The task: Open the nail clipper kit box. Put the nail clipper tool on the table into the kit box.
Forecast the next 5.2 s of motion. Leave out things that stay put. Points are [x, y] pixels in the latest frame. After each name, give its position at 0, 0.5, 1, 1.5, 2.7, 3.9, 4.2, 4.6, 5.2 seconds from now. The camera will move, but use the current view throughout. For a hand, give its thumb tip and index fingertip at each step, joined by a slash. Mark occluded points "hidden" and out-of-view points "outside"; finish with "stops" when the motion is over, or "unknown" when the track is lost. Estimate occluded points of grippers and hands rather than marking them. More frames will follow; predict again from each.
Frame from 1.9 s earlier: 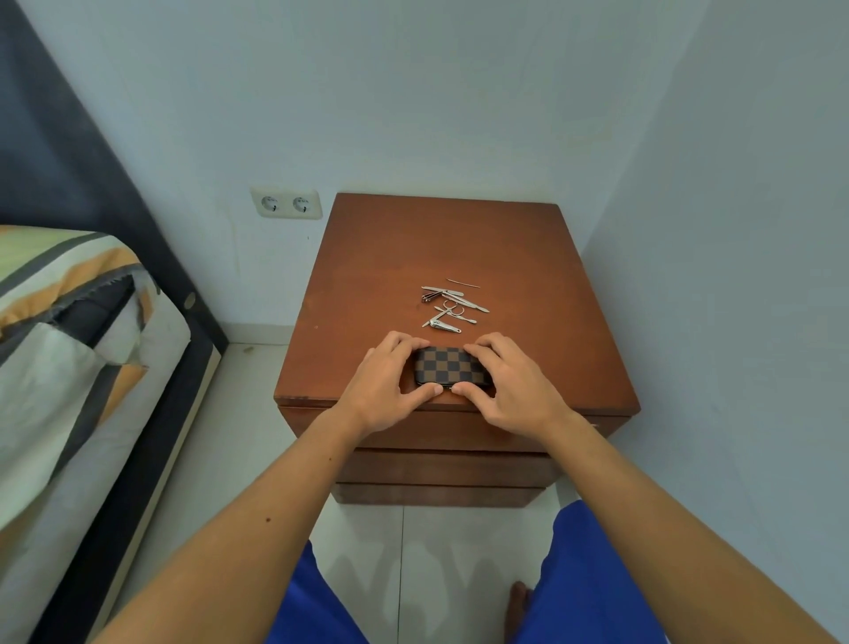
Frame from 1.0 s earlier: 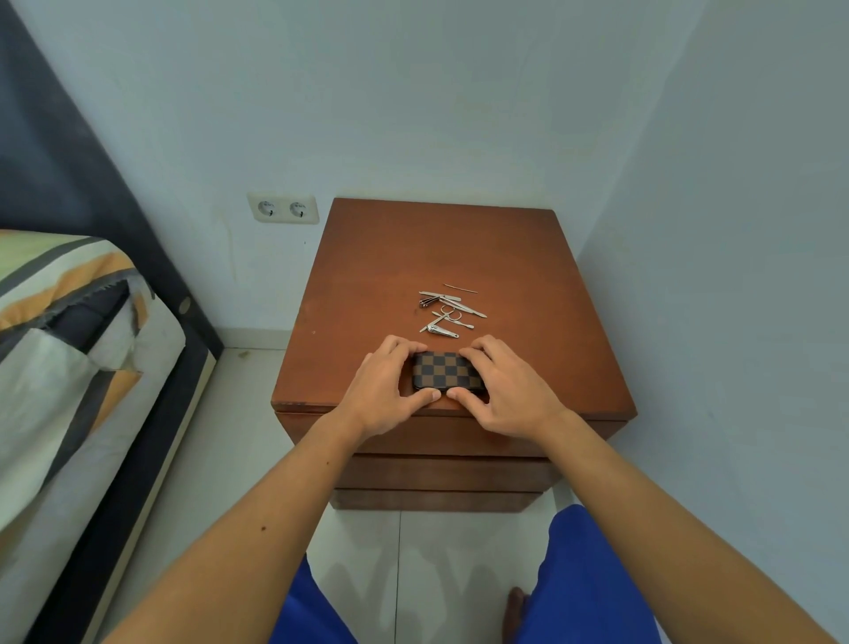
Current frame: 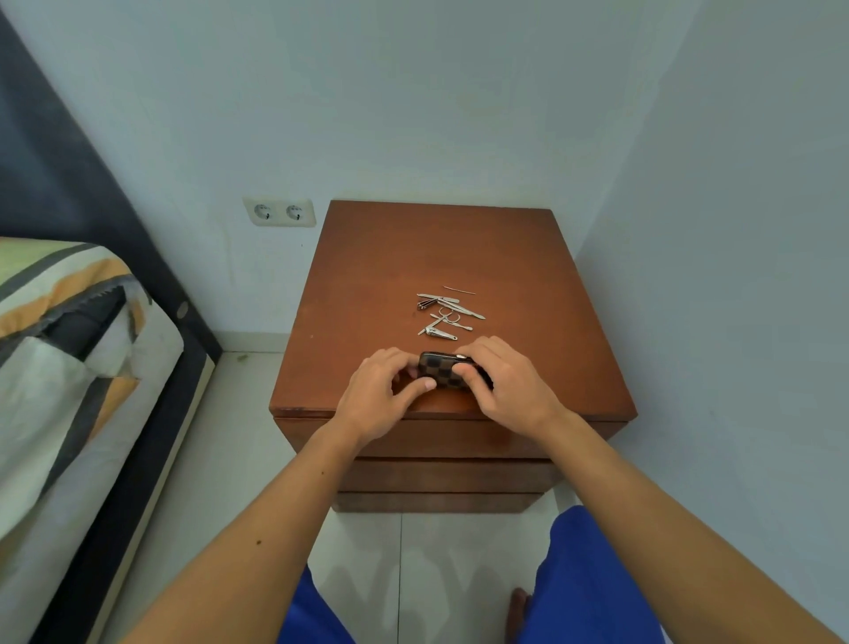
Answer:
brown checkered manicure case: [448, 369] [454, 379] [458, 379] [454, 377] [458, 370] [452, 371] [435, 380] [436, 391] [443, 374]
left hand: [432, 379]/[425, 371] [436, 380]/[429, 357] [439, 394]/[429, 352] [443, 392]/[429, 349] [442, 344]/[426, 357] [421, 352]/[407, 359] [414, 389]/[402, 363] [426, 404]/[402, 362] [427, 405]/[403, 369]
right hand: [460, 364]/[457, 356] [460, 389]/[456, 369] [457, 397]/[468, 352] [454, 394]/[463, 356] [452, 398]/[475, 334] [459, 418]/[479, 361] [477, 406]/[477, 372] [461, 408]/[470, 357] [467, 386]/[470, 340]

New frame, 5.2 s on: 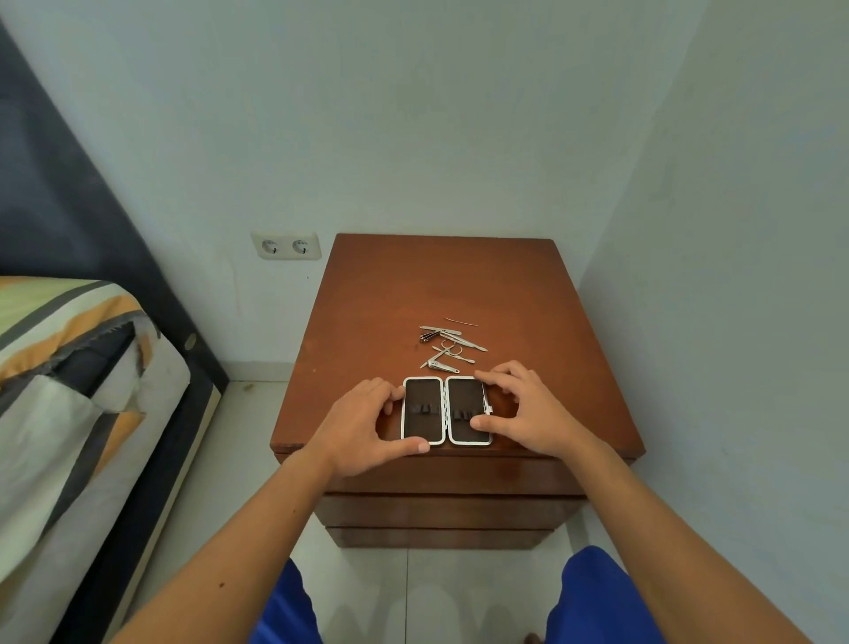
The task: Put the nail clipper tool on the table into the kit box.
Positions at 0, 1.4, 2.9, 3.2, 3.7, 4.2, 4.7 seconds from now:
slanted silver nail clipper: [443, 367] [458, 397] [457, 415] stops
silver nail clipper: [428, 336] [428, 336] [428, 336] [440, 348] [463, 371] [477, 410] [476, 416]
right hand: [471, 422]/[473, 374] [460, 394]/[462, 384] [436, 332]/[430, 327] [423, 342]/[419, 336] [456, 358]/[458, 348] [469, 399]/[472, 390] [471, 435]/[471, 405]

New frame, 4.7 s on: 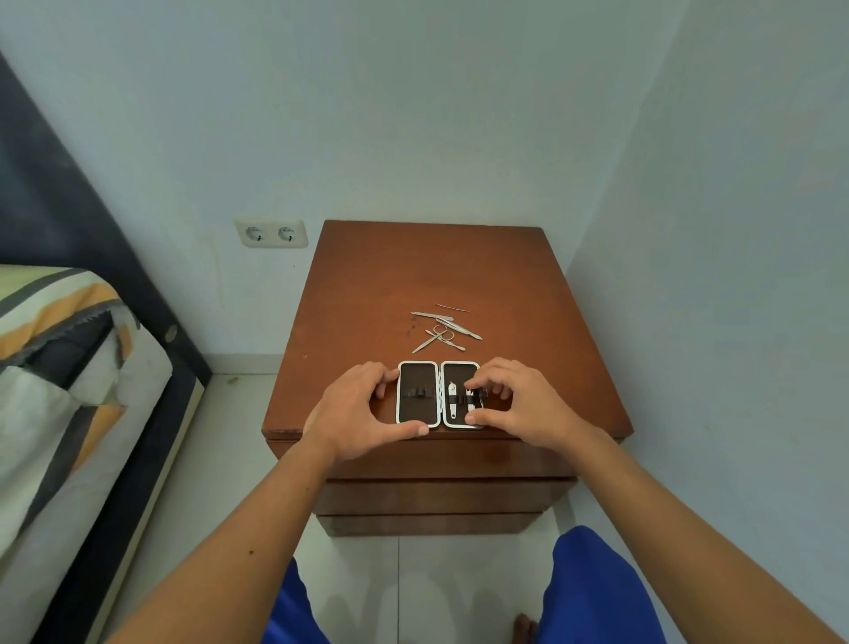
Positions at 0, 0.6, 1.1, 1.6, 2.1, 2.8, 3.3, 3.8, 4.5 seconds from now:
slim metal cuticle trimmer: [460, 329] [452, 327] [466, 321] [456, 319] [424, 359] [421, 386] [421, 395] stops
small metal scissors: [434, 339] [434, 339] [434, 339] [434, 339] [434, 339] [434, 339] [434, 339] [432, 337] [452, 347]
right hand: [466, 419]/[465, 389] [461, 327]/[460, 325] [466, 335]/[467, 313] [449, 337]/[449, 296] [421, 358]/[421, 332] [416, 401]/[419, 351] [436, 357]/[434, 343] [448, 334]/[434, 323] [466, 345]/[465, 339]

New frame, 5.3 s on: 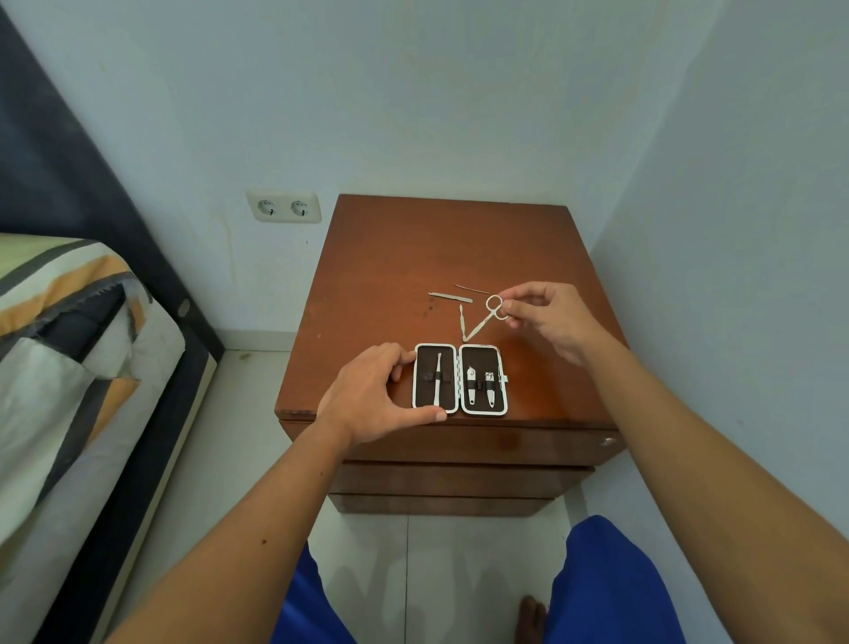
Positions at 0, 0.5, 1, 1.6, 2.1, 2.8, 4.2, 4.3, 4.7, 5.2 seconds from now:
small metal scissors: [488, 317] [485, 355] [482, 358] [482, 358] [481, 359] [481, 371] [479, 381] stops
double-ended metal cuticle pusher: [462, 321] [462, 321] [462, 321] [462, 321] [462, 321] [462, 321] [464, 323] [457, 322] [429, 345] [423, 369]
right hand: [507, 311]/[502, 304] [493, 336]/[486, 333] [488, 339]/[477, 337] [487, 339]/[477, 337] [487, 340]/[477, 337] [476, 396]/[476, 347] [460, 323]/[461, 306] [454, 317]/[455, 301] [426, 339]/[433, 322] [418, 364]/[423, 343]

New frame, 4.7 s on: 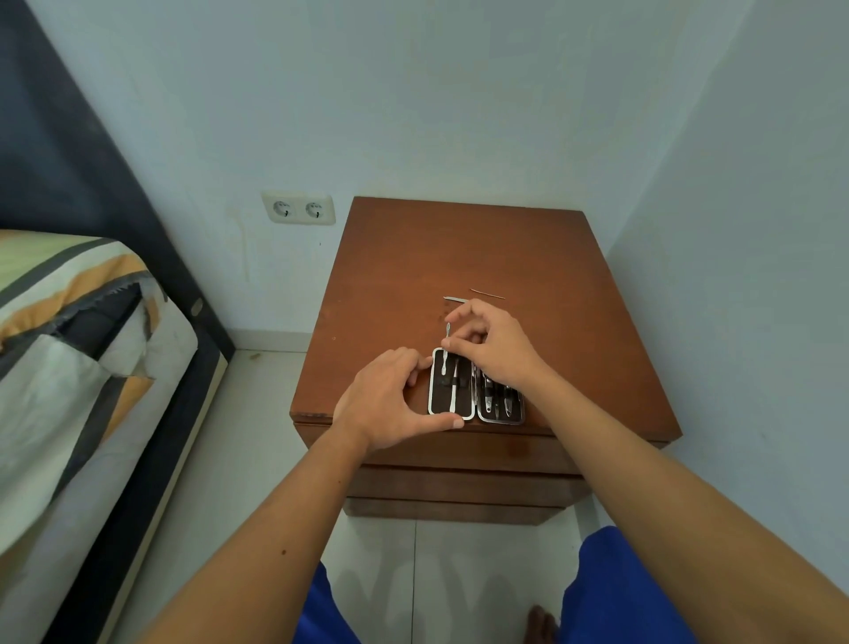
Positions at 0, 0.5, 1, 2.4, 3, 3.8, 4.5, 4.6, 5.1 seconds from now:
double-ended metal cuticle pusher: [446, 349] [439, 374] [439, 379] stops
flat metal nail file: [458, 300] [458, 300] [458, 300] [477, 320] [487, 324] [468, 363] [467, 382] [466, 383] [466, 390]
right hand: [443, 343]/[450, 327] [434, 369]/[439, 347] [434, 402]/[442, 358] [496, 317]/[494, 311] [502, 325]/[504, 309] [469, 348]/[471, 338] [460, 398]/[466, 368] [461, 397]/[465, 369] [505, 300]/[504, 299]

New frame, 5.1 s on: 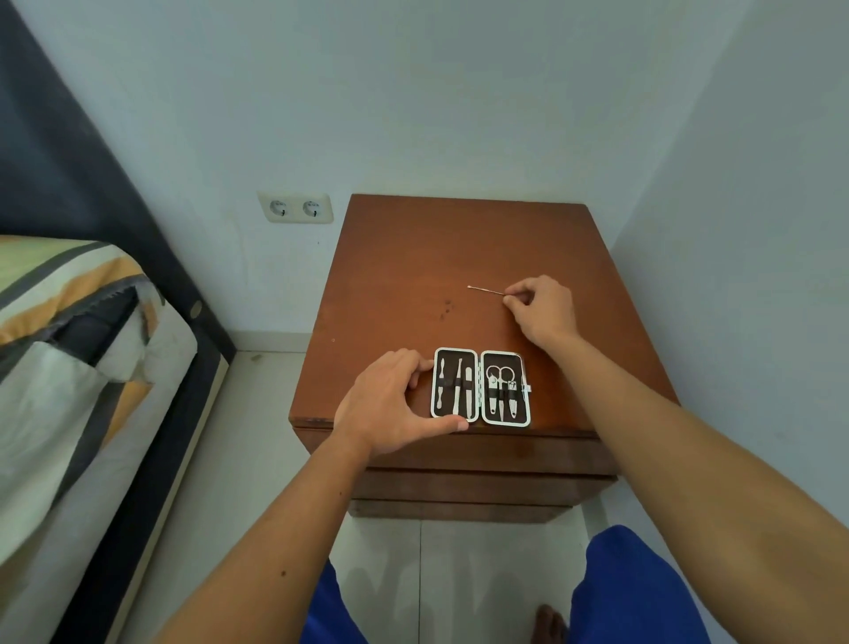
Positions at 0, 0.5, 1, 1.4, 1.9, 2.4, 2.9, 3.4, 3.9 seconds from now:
thin metal ear pick: [487, 291] [486, 289] [491, 313] [492, 316] [467, 342] [456, 358] [451, 363] stops
right hand: [508, 297]/[507, 296] [503, 288]/[502, 292] [511, 311]/[509, 309] [516, 311]/[508, 308] [481, 323]/[475, 324] [459, 333]/[459, 340] [459, 334]/[456, 343] [450, 346]/[448, 347] [449, 374]/[448, 344]

